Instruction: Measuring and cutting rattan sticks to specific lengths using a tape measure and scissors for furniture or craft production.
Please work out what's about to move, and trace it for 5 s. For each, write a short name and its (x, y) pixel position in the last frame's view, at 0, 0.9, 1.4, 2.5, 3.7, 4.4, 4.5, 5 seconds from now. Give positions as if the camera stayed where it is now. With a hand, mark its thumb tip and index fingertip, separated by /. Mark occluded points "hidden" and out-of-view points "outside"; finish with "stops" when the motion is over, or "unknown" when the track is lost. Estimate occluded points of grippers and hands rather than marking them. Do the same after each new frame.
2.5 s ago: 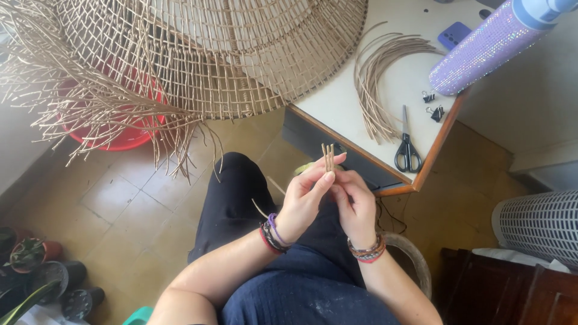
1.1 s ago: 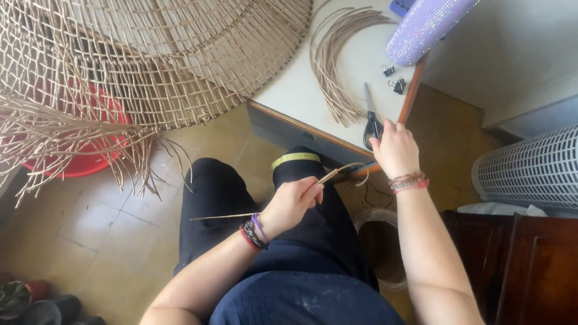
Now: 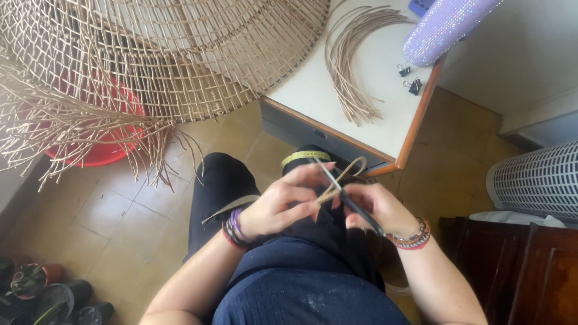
black-handled scissors: (347, 199) (384, 115) (384, 115) (384, 115) (389, 155) (340, 197) (341, 195) (349, 178)
small bundle of rattan sticks: (318, 200) (311, 182) (302, 157) (283, 175) (297, 164) (310, 197) (312, 193) (315, 175)
long rattan strand: (358, 163) (335, 171) (366, 219) hidden (351, 148) (353, 153) (372, 160) (365, 161)
left hand: (318, 205)/(314, 218) (309, 190)/(315, 208) (302, 158)/(320, 157) (196, 119)/(183, 103) (300, 164)/(305, 177) (314, 196)/(312, 212) (314, 196)/(312, 214) (317, 178)/(321, 192)
right hand: (339, 227)/(337, 213) (364, 134)/(356, 129) (313, 174)/(302, 182) (345, 191)/(347, 207) (371, 185)/(375, 165) (334, 223)/(328, 207) (337, 221)/(331, 208) (342, 197)/(338, 196)

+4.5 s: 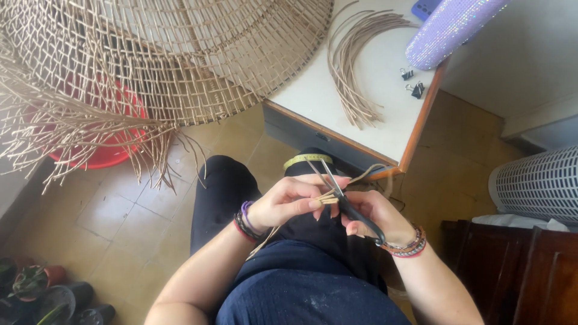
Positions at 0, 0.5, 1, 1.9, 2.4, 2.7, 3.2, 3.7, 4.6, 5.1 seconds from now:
black-handled scissors: (344, 202) (352, 184) (388, 122) (385, 125) (385, 125) (385, 125) (385, 125) (388, 119) (342, 202) (356, 182)
small bundle of rattan sticks: (316, 200) (318, 181) (316, 176) (293, 160) (249, 145) (264, 173) (296, 209) (301, 167) (313, 201) (315, 187)
long rattan strand: (376, 168) (368, 168) (361, 169) hidden hidden hidden hidden (347, 157) (349, 167) (350, 171)
left hand: (318, 203)/(316, 221) (320, 185)/(325, 199) (316, 179)/(322, 194) (289, 156)/(305, 162) (175, 97)/(193, 97) (184, 119)/(199, 122) (334, 197)/(328, 196) (307, 167)/(310, 179) (317, 200)/(314, 216) (322, 188)/(323, 205)
right hand: (341, 228)/(334, 215) (345, 204)/(341, 202) (388, 135)/(399, 129) (306, 179)/(300, 196) (321, 187)/(317, 203) (346, 197)/(346, 209) (343, 183)/(340, 183) (386, 139)/(402, 133) (335, 226)/(326, 209) (342, 199)/(342, 193)

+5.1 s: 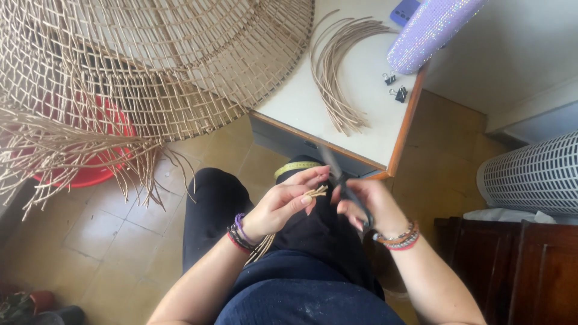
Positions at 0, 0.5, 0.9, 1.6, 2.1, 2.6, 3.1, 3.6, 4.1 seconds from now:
black-handled scissors: (346, 190) (375, 121) (370, 126) (370, 126) (370, 126) (370, 126) (379, 114) (346, 201) (325, 216)
small bundle of rattan sticks: (305, 197) (303, 197) (276, 196) (277, 158) (246, 184) (275, 221) (303, 177) (300, 186) (300, 217)
long rattan strand: (339, 180) (340, 184) (318, 158) (353, 217) (379, 261) (373, 207) (367, 152) (362, 163) (357, 186)
left hand: (312, 198)/(314, 215) (308, 197)/(309, 217) (278, 166)/(292, 148) (269, 145)/(284, 153) (167, 130)/(183, 132) (331, 203)/(321, 205) (304, 180)/(306, 192) (299, 186)/(302, 199) (298, 217)/(294, 235)
right hand: (333, 207)/(333, 200) (378, 135)/(386, 124) (334, 178)/(328, 197) (285, 189)/(275, 204) (330, 207)/(335, 221) (333, 183)/(344, 193) (380, 136)/(394, 129) (346, 231)/(337, 209) (327, 242)/(324, 230)

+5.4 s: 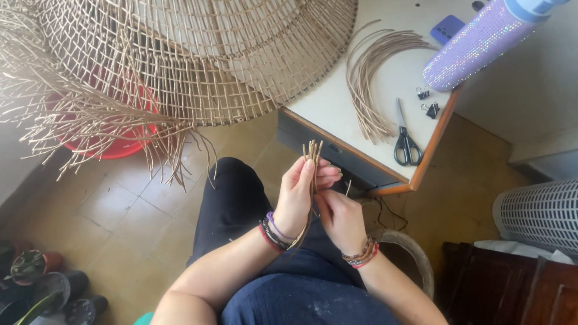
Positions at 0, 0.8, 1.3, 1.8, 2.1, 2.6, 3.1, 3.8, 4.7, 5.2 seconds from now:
black-handled scissors: (404, 139) (404, 139) (404, 139) (403, 135) (414, 128) (376, 202) (363, 207) (402, 139) stops
small bundle of rattan sticks: (312, 176) (272, 153) (310, 225) (333, 175) (328, 170) (330, 186) (329, 200) (333, 186) (323, 157) (312, 156)
long rattan strand: (349, 188) hidden hidden (386, 166) (386, 156) (390, 175) (380, 186) (367, 191) (386, 215) (383, 244)
left hand: (309, 160)/(325, 163) (209, 98)/(228, 102) (320, 189)/(322, 155) (337, 182)/(331, 189) (328, 176)/(327, 185) (326, 190)/(326, 201) (328, 199)/(318, 216) (329, 193)/(328, 208) (322, 159)/(337, 160) (288, 105)/(304, 115)
right hand: (317, 195)/(317, 200) (319, 204)/(314, 210) (336, 223)/(346, 235) (400, 153)/(416, 138) (407, 148)/(424, 138) (373, 232)/(363, 212) (353, 233)/(349, 211) (396, 159)/(411, 144) (324, 185)/(326, 197) (322, 177)/(314, 189)

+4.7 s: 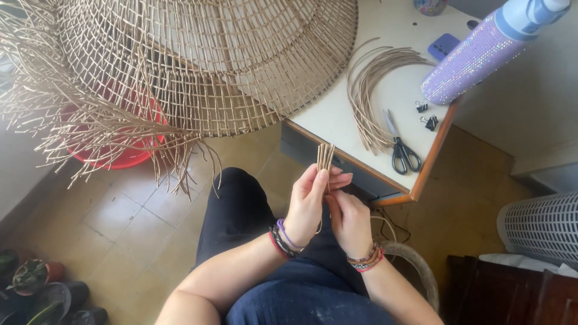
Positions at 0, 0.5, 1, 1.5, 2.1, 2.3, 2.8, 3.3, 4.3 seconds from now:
black-handled scissors: (400, 147) (400, 147) (400, 147) (400, 147) (408, 134) (439, 151) (363, 209) (364, 214) (405, 145)
small bundle of rattan sticks: (324, 167) (313, 166) (294, 194) (342, 201) (330, 185) (319, 181) (327, 202) (328, 209) (337, 182)
long rattan strand: (387, 224) (384, 253) (382, 279) (387, 233) (394, 177) (393, 174) (406, 199) (378, 200) (387, 178)
left hand: (323, 169)/(338, 170) (291, 118)/(306, 127) (243, 141)/(230, 126) (356, 203)/(350, 203) (331, 188)/(331, 201) (320, 181)/(322, 197) (333, 199)/(328, 215) (333, 209)/(329, 227) (338, 181)/(334, 199)
right hand: (326, 194)/(327, 207) (323, 186)/(315, 199) (362, 218)/(354, 221) (378, 174)/(378, 172) (410, 153)/(424, 146) (407, 172)/(414, 161) (358, 237)/(355, 220) (358, 232)/(353, 231) (377, 180)/(367, 168)

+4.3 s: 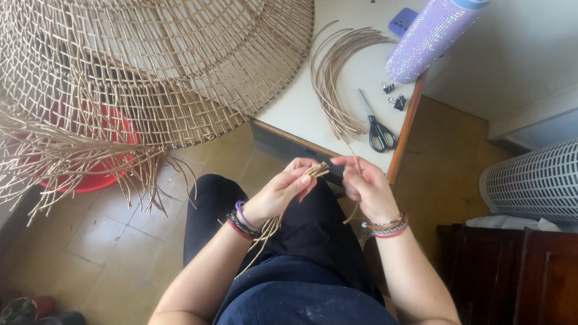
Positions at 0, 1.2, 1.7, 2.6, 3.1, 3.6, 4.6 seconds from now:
yellow tape measure: (295, 177) (295, 177) (319, 188) (273, 222) (263, 212) (274, 207) (291, 187)
long rattan strand: (357, 167) (353, 186) (334, 187) (291, 189) (285, 192) (293, 190) (286, 181)
left hand: (306, 178)/(306, 197) (291, 164)/(291, 163) (318, 200)/(312, 196) (282, 191)/(281, 180) (273, 188)/(272, 157) (273, 178)/(267, 149) (183, 157)/(174, 139)
right hand: (346, 170)/(336, 159) (357, 175)/(336, 177) (332, 180)/(324, 172) (302, 197)/(299, 199) (295, 199)/(294, 201) (311, 197)/(307, 193) (386, 205)/(384, 209)

